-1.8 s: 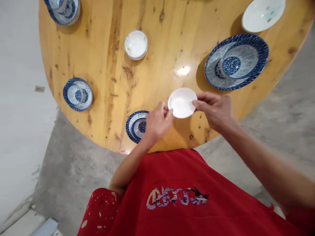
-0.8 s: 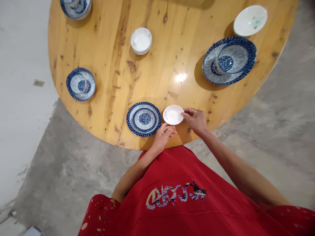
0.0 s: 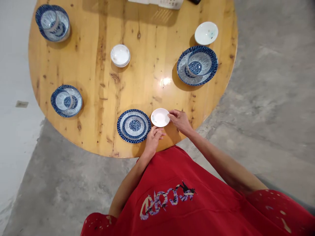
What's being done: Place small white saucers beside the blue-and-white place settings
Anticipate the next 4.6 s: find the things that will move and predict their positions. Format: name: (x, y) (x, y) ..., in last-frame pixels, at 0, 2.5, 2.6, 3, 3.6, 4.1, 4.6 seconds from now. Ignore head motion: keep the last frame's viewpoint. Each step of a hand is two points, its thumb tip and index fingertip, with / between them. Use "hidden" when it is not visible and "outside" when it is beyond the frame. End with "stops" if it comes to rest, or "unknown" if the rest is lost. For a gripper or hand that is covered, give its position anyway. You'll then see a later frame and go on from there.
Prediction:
small white saucer: (120, 55) (121, 61) (120, 60) (117, 54) (100, 114) (93, 130) (91, 120)
right hand: (168, 115)/(166, 116) (131, 59)/(131, 59) (130, 59)/(130, 59) (126, 52)/(127, 50) (109, 108)/(108, 107) (103, 128)/(104, 128) (100, 122)/(99, 121)

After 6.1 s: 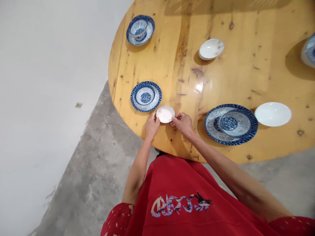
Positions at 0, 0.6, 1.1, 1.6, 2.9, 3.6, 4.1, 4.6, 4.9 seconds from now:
left hand: (158, 119)/(158, 112) (157, 119)/(159, 115) (157, 118)/(158, 115) (151, 122)/(152, 122) (98, 100)/(103, 101) (107, 68)/(111, 71) (124, 59)/(125, 64) (153, 52)/(154, 56) (175, 49)/(174, 52)
right hand: (173, 119)/(174, 118) (172, 119)/(174, 119) (171, 119)/(173, 119) (175, 120)/(176, 122) (103, 98)/(105, 100) (106, 71)/(108, 75) (132, 61)/(133, 64) (194, 58)/(192, 56) (208, 56)/(205, 53)

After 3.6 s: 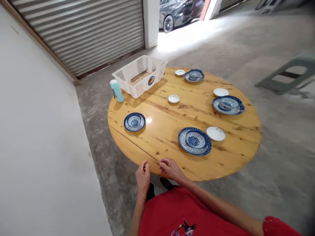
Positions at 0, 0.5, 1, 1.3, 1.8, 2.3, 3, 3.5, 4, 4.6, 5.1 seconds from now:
small white saucer: (174, 99) (174, 99) (174, 99) (175, 99) (169, 112) (152, 134) (149, 135) (148, 135) stops
left hand: (146, 164)/(148, 163) (152, 142)/(154, 143) (158, 121)/(160, 122) (164, 111)/(166, 112) (164, 115)/(164, 117) (146, 135)/(146, 138) (143, 136)/(143, 139) stops
right hand: (159, 163)/(158, 165) (170, 132)/(170, 134) (178, 106)/(178, 105) (178, 101)/(177, 101) (174, 117)/(172, 116) (157, 137)/(156, 137) (153, 140)/(153, 140) (153, 139)/(152, 139) (152, 139)/(152, 140) stops

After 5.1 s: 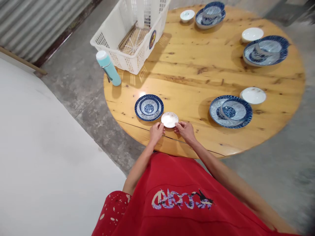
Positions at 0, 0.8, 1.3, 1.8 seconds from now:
left hand: (163, 124)/(164, 128) (160, 126)/(160, 132) (177, 130)/(174, 136) (286, 170)/(282, 175)
right hand: (175, 124)/(174, 126) (178, 128)/(178, 132) (194, 143)/(190, 145) (310, 185)/(284, 177)

